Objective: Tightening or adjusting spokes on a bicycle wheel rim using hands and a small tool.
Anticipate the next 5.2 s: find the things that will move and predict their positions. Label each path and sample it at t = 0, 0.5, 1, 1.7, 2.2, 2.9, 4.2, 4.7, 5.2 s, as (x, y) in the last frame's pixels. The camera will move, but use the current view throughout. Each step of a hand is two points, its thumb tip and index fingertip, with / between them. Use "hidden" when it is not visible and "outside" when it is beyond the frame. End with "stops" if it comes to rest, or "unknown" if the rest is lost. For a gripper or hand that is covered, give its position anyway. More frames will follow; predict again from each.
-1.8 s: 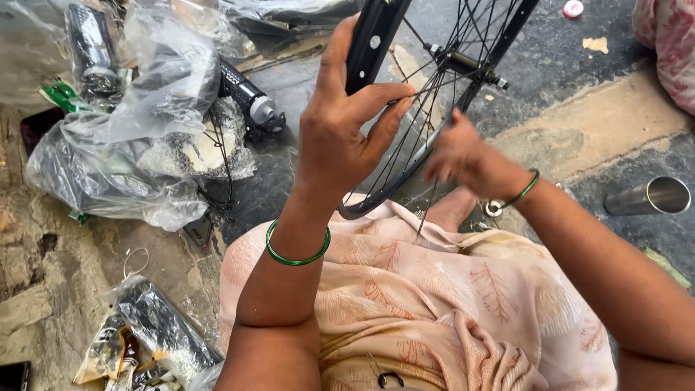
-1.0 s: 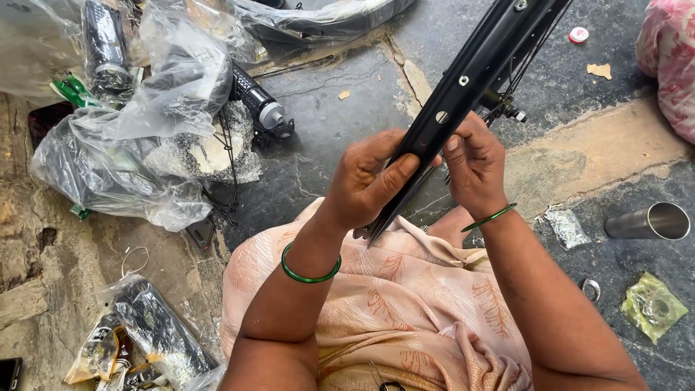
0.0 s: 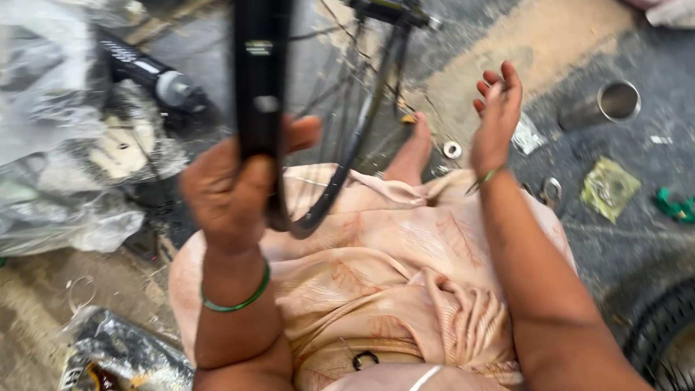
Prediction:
black spoked bicycle wheel: (315, 76) (304, 76) (322, 58) (307, 69) (312, 59) (311, 76) (301, 66) (313, 73) (296, 113)
small silver spoke nipple: hidden (508, 119) hidden hidden hidden hidden hidden hidden (265, 200)
left hand: (262, 155)/(276, 123) (199, 213)/(206, 179) (278, 186)/(298, 154) (299, 174)/(308, 130) (306, 181)/(321, 150) (307, 198)/(304, 185) (293, 197)/(278, 184) (289, 190)/(267, 182) (288, 176)/(246, 149)
right hand: (496, 84)/(505, 64) (509, 112)/(515, 110) (529, 97)/(530, 94) (278, 190)/(246, 179) (260, 191)/(241, 187) (247, 214)/(236, 187) (298, 163)/(293, 152) (293, 163)/(278, 150) (373, 140)/(402, 102)

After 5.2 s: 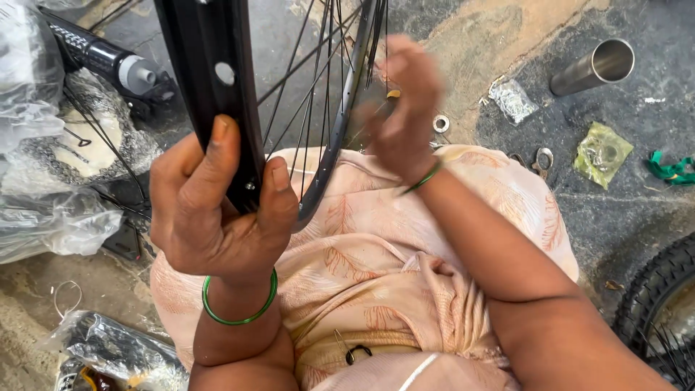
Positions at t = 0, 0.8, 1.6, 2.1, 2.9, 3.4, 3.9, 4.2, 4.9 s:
black spoked bicycle wheel: (277, 76) (281, 22) (297, 19) (293, 6) outside (293, 6) (296, 1) (302, 9) (309, 3)
round metal spoke wrench: (441, 124) (436, 117) (283, 88) (285, 128) (288, 123) (290, 121) (301, 103) (301, 134) (295, 134)
small silver spoke nipple: (251, 186) hidden (243, 189) (244, 196) (254, 201) (251, 199) (249, 201) (249, 205) (255, 203)
left hand: (275, 155)/(219, 126) (265, 148)/(211, 119) (276, 162)/(229, 123) (285, 169)/(235, 127) (295, 173)/(248, 126) (294, 171)/(241, 122) (292, 171)/(250, 125) (293, 180)/(235, 131) (299, 184)/(242, 121)
right hand: (364, 103)/(394, 56) (429, 122)/(443, 113) (291, 115)/(246, 91) (274, 149)/(243, 106) (261, 149)/(255, 99) (244, 117)/(265, 71) (281, 145)/(293, 105) (243, 113)/(247, 98) (253, 125)/(250, 81)

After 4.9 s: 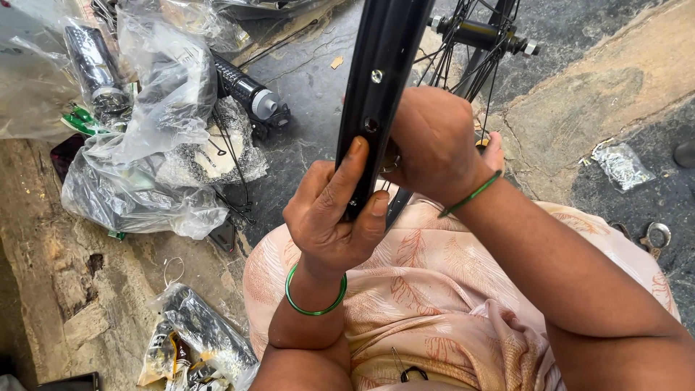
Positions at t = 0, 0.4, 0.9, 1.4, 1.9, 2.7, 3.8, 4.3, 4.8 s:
black spoked bicycle wheel: (418, 65) (426, 71) (422, 65) (417, 70) (422, 67) (427, 67) (428, 71) (417, 74) (405, 98)
round metal spoke wrench: (390, 159) (391, 165) (399, 152) (390, 146) (398, 147) (401, 151) (394, 150) (402, 145) (517, 163)
left hand: (387, 195)/(355, 143) (385, 197)/(358, 147) (388, 197)/(361, 150) (385, 189)/(358, 139) (392, 193)/(366, 142) (392, 194)/(367, 145) (384, 193)/(355, 152) (384, 195)/(352, 149) (362, 168)/(360, 142)
right hand: (359, 148)/(364, 115) (390, 177)/(400, 145) (362, 164)/(371, 120) (352, 148)/(375, 126) (400, 166)/(399, 135) (377, 146)/(416, 111) (375, 174)/(391, 132) (377, 174)/(413, 148) (511, 167)/(528, 151)

